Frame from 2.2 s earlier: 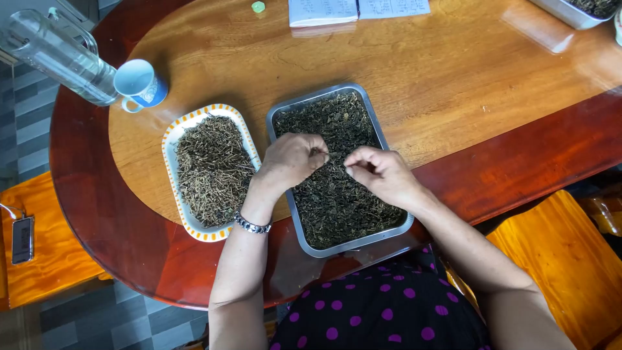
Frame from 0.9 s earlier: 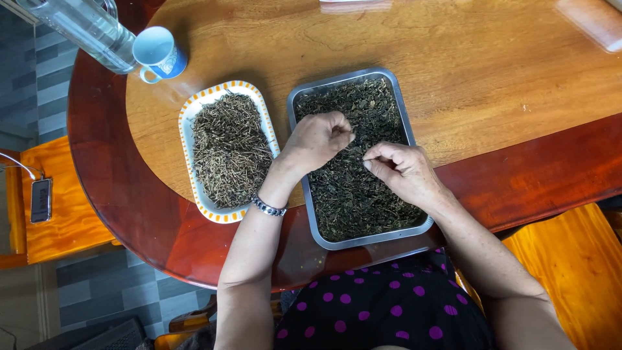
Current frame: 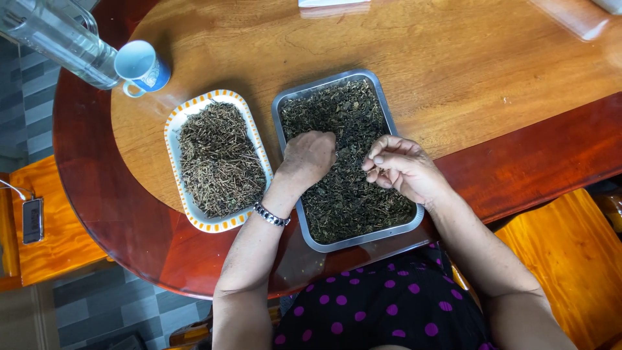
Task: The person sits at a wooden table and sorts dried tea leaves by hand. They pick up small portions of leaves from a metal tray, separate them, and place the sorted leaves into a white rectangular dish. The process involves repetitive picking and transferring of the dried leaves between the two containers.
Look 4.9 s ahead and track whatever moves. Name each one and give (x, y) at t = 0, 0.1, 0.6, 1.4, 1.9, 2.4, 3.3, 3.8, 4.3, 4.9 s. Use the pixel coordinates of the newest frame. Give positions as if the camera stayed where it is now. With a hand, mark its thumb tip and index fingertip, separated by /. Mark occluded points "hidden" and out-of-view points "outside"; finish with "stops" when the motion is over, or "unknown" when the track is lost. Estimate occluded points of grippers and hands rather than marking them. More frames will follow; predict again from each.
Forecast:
left hand: (330, 156)/(329, 156) (333, 154)/(331, 151) (324, 116)/(330, 115) (332, 110)/(332, 115) (343, 129)/(342, 112) (330, 101)/(331, 101) (322, 111)/(327, 113) (349, 149)/(351, 142) (345, 146)/(348, 144) (340, 140)/(341, 138)
right hand: (375, 158)/(373, 154) (378, 158)/(376, 152) (352, 140)/(347, 136) (345, 134)/(341, 134) (348, 125)/(347, 123) (349, 106)/(345, 104) (399, 97)/(390, 97) (401, 97)/(395, 97) (402, 110)/(396, 108) (357, 173)/(355, 178)

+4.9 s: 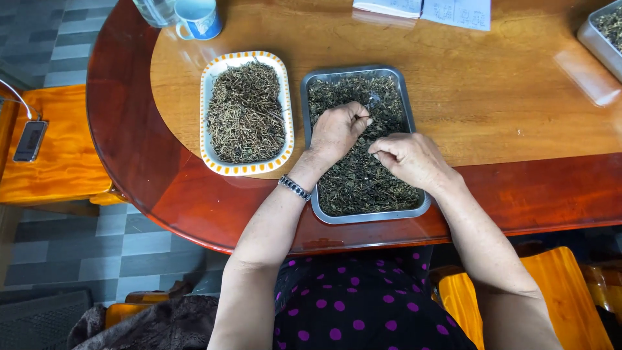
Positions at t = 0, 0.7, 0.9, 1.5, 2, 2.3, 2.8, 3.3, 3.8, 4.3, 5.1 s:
small bunch of dried tea stems: hidden hidden hidden hidden hidden hidden (346, 120) (365, 133) (327, 99) hidden hidden
left hand: (368, 121)/(368, 120) (365, 116)/(367, 111) (360, 106)/(362, 99) (366, 115)/(367, 109) (363, 115)/(368, 111) (354, 122)/(353, 121) (356, 99)/(357, 98) (363, 100)/(383, 114) (321, 66)/(345, 75) (279, 65)/(265, 54) (357, 160)/(367, 113)
right hand: (377, 152)/(374, 155) (372, 151)/(370, 153) (369, 147)/(367, 150) (387, 101)/(387, 108) (385, 97)/(386, 102) (387, 94)/(386, 103) (391, 98)/(394, 97) (410, 66)/(376, 75) (401, 80)/(391, 67) (421, 67)/(402, 70) (395, 92)/(399, 82)

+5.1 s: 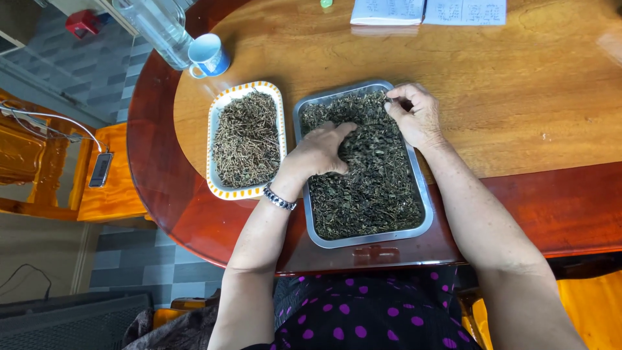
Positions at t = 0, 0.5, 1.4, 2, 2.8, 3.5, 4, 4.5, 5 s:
left hand: (345, 176)/(354, 129) (366, 144)/(368, 109) (346, 134)/(355, 121) (337, 156)/(339, 149) (336, 139)/(338, 138) (338, 143)/(342, 140) (328, 154)/(332, 151) (331, 164)/(333, 160) (328, 155)/(332, 152)
right hand: (386, 104)/(388, 94) (387, 103)/(389, 93) (390, 103)/(392, 93) (357, 170)/(356, 168) (366, 122)/(362, 116) (367, 126)/(362, 119) (362, 138)/(357, 140) (360, 146)/(356, 145) (357, 133)/(354, 131)

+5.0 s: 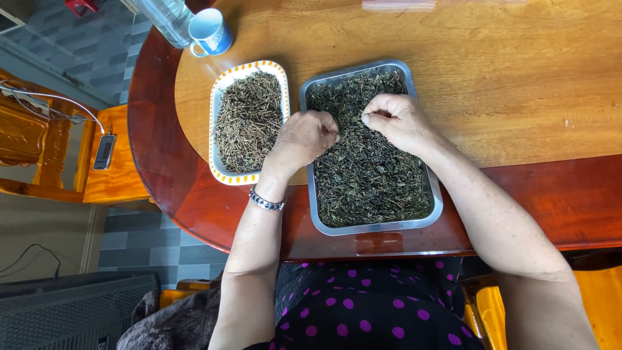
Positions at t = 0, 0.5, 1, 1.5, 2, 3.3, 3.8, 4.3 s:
left hand: (335, 140)/(339, 137) (337, 140)/(342, 137) (347, 143)/(349, 141) (339, 133)/(341, 134) (335, 123)/(343, 119) (335, 121)/(344, 119) (341, 140)/(343, 142) (333, 113)/(340, 109)
right hand: (366, 118)/(362, 115) (376, 101)/(373, 107) (365, 126)/(360, 124) (367, 120)/(364, 121) (362, 126)/(361, 128) (361, 127)/(358, 128) (361, 131)/(355, 134) (366, 129)/(357, 128)

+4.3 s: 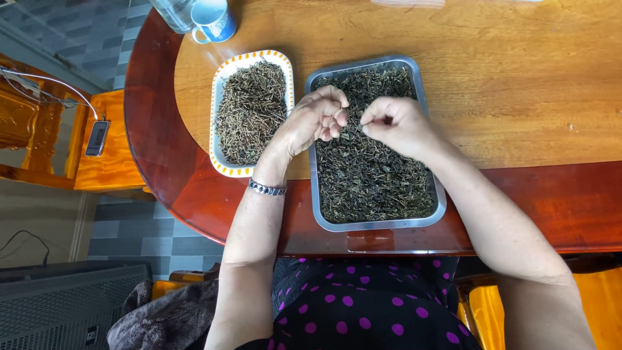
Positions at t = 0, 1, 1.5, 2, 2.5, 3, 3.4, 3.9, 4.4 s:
left hand: (340, 106)/(347, 103) (354, 129)/(355, 130) (347, 98)/(353, 89) (358, 141)/(359, 131) (358, 140)/(359, 141) (350, 121)/(351, 126) (357, 143)/(357, 141) (360, 108)/(360, 109) (347, 93)/(352, 91)
right hand: (372, 124)/(364, 123) (372, 134)/(366, 139) (364, 141)/(360, 138) (374, 122)/(374, 126) (375, 119)/(373, 113) (358, 152)/(357, 152) (386, 104)/(385, 103) (383, 140)/(382, 138) (380, 143)/(380, 137)

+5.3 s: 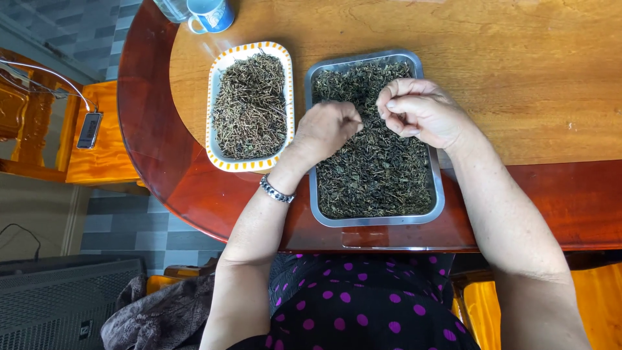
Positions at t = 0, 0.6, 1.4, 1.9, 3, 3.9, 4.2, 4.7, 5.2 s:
left hand: (358, 126)/(362, 126) (349, 117)/(352, 111) (359, 118)/(360, 116) (352, 96)/(352, 98) (342, 87)/(351, 81) (343, 122)/(346, 120) (357, 148)/(360, 143) (353, 107)/(360, 111) (351, 94)/(352, 106)
right hand: (389, 106)/(383, 102) (371, 116)/(367, 122) (372, 131)/(365, 129) (373, 117)/(369, 116) (358, 154)/(347, 150) (372, 126)/(365, 128) (371, 125)/(369, 128) (367, 150)/(365, 152) (361, 153)/(356, 155)

